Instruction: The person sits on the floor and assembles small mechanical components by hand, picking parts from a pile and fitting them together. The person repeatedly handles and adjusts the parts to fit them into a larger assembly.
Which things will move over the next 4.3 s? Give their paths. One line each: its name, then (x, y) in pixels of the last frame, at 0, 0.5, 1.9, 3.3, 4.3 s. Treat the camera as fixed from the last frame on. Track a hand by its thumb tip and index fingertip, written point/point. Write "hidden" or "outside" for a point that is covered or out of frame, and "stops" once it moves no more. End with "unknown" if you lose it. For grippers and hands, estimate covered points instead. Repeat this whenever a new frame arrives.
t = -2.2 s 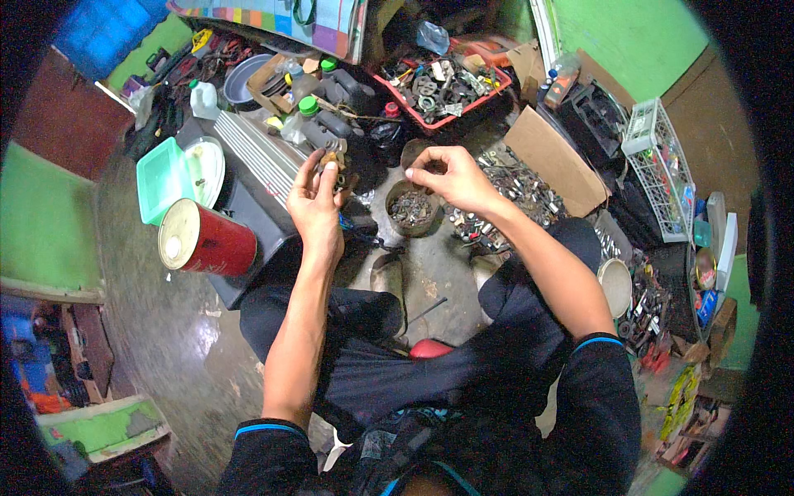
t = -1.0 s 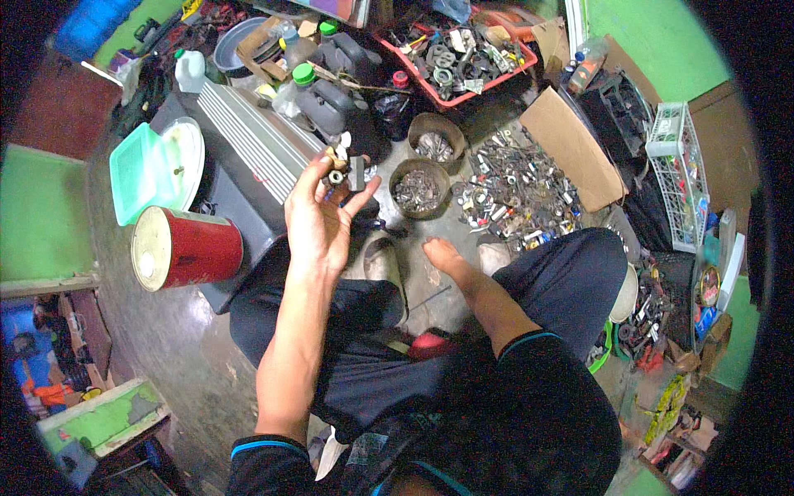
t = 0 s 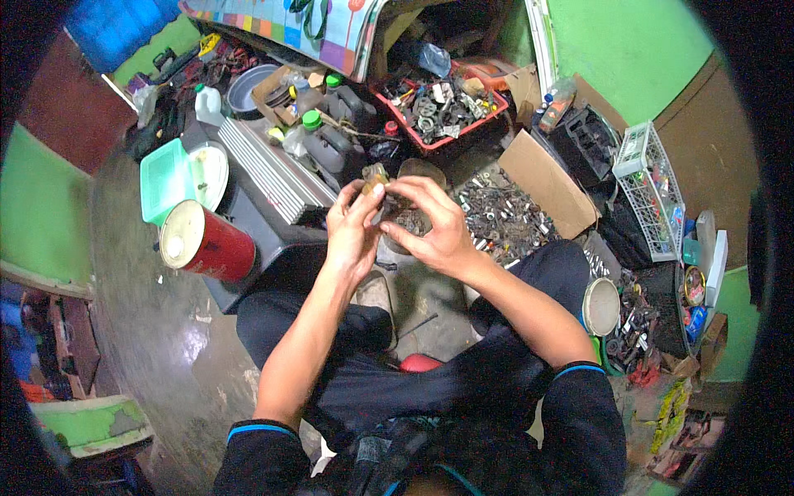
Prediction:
brass and steel valve assembly: (376, 186) (381, 190) (345, 176) (383, 187) (361, 185)
left hand: (375, 186)/(366, 177) (389, 190)/(375, 186) (355, 182)/(336, 181) (395, 206)/(378, 187) (369, 204)/(347, 169)
right hand: (393, 221)/(395, 186) (408, 205)/(407, 188) (424, 199)/(428, 190) (405, 210)/(408, 191) (427, 221)/(426, 213)

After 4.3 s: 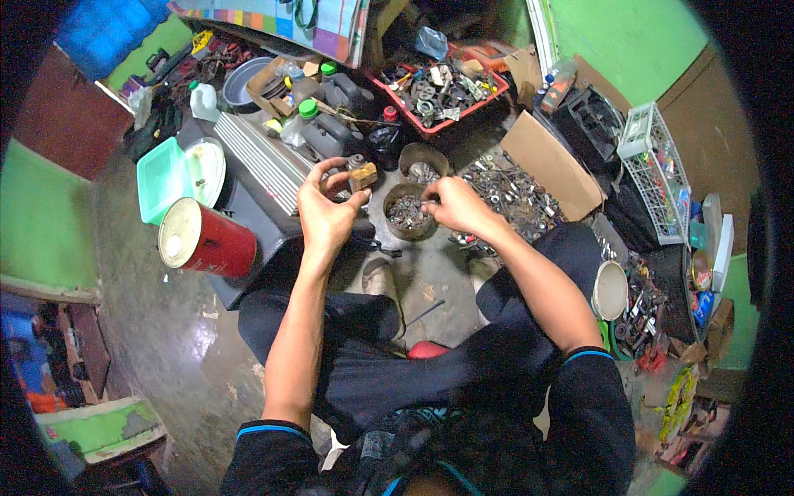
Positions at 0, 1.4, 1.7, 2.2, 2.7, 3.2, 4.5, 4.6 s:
brass and steel valve assembly: (360, 175) (404, 203) (404, 209) stops
left hand: (369, 194)/(344, 160) (396, 212)/(390, 186) (399, 223)/(392, 193) (405, 224)/(392, 194) (405, 234)/(394, 200) (408, 238)/(399, 205) stops
right hand: (429, 209)/(428, 200) (415, 197)/(404, 182) (415, 202)/(407, 188) (415, 204)/(407, 189) (415, 204)/(408, 195) (413, 206)/(407, 198) (411, 198)/(406, 191) (410, 199)/(405, 192)

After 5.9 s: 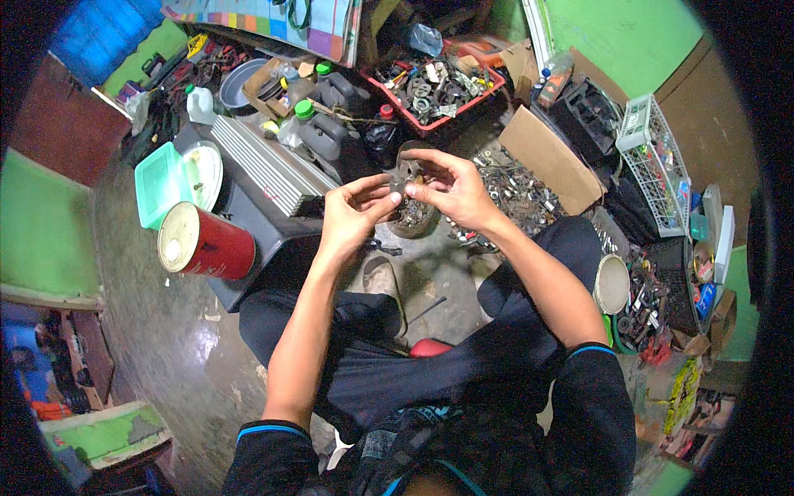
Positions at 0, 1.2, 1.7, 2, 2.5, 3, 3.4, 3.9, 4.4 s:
brass and steel valve assembly: (404, 182) (416, 180) (411, 190) (412, 188) (412, 190) (406, 193) (398, 190) (408, 195) (421, 177)
left hand: (400, 196)/(390, 180) (403, 194)/(399, 183) (404, 197)/(388, 169) (406, 196)/(395, 168) (405, 193)/(396, 181) (393, 185)/(380, 190) (381, 178)/(371, 178) (388, 182)/(381, 178) (385, 182)/(383, 177)
right hand: (410, 191)/(406, 156) (408, 201)/(411, 153) (403, 216)/(404, 167) (408, 215)/(406, 177) (408, 212)/(405, 175) (394, 227)/(394, 177) (397, 209)/(398, 176) (402, 211)/(407, 178) (439, 157)/(417, 174)

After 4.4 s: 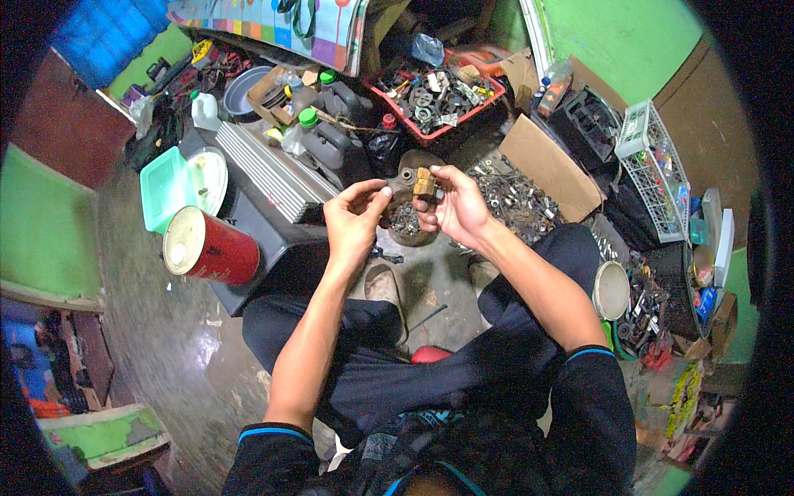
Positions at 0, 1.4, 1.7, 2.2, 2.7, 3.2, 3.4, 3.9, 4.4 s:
long thin steel bolt: hidden hidden hidden hidden hidden hidden hidden (505, 219) (519, 231)
left hand: (387, 190)/(385, 185) (347, 176)/(343, 170) (379, 166)/(376, 160) (472, 176)/(470, 173) (471, 194)/(467, 188) (489, 181)/(493, 173) (484, 181)/(484, 181) (423, 179)/(425, 170) (479, 188)/(478, 184)
right hand: (439, 166)/(418, 182) (491, 214)/(498, 201) (503, 198)/(506, 187) (540, 169)/(536, 160) (509, 210)/(508, 203) (533, 236)/(537, 231) (535, 245)/(539, 242) (501, 225)/(503, 220) (516, 235)/(517, 234)

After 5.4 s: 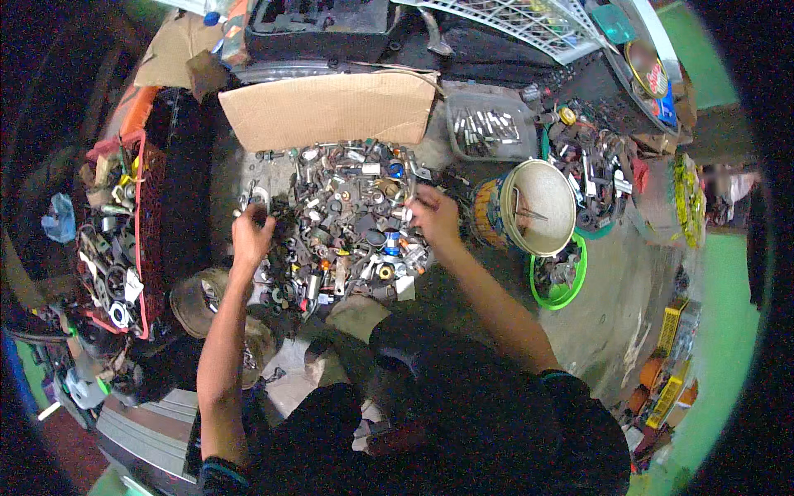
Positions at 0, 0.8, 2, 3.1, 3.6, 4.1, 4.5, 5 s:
long thin steel bolt: (413, 195) (328, 236) (281, 272) hidden hidden hidden hidden hidden
small black part: hidden hidden hidden hidden (334, 255) (341, 248) (343, 233) (361, 235)
left hand: (269, 219)/(262, 209) (322, 264)/(319, 256) (210, 321)/(201, 319) (291, 263)/(272, 246) (287, 263)/(275, 250) (281, 248)/(267, 241) (292, 228)/(291, 212) (296, 208)/(293, 194)
right hand: (409, 201)/(412, 192) (325, 249)/(328, 244) (288, 290)/(290, 282) (318, 260)/(310, 238) (328, 258)/(322, 247) (334, 249)/(329, 238) (334, 238)/(333, 224) (349, 241)/(349, 225)

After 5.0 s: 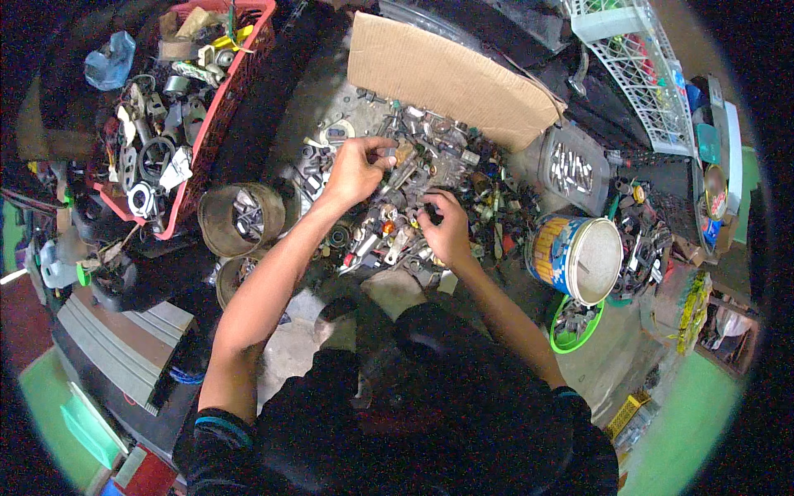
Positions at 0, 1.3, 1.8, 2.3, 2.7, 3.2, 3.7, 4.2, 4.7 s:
small black part: (433, 213) (437, 217) (429, 234) (437, 232) stops
left hand: (387, 160)/(388, 145) (392, 157)/(397, 136) (376, 146)/(367, 132) (384, 128)/(373, 104) (393, 164)/(394, 131) (394, 153)/(384, 132) (415, 160)/(404, 112) (412, 174)/(409, 129) (401, 170)/(395, 116)
right hand: (419, 214)/(425, 199) (427, 214)/(430, 200) (420, 233)/(421, 219) (428, 230)/(428, 218) stops

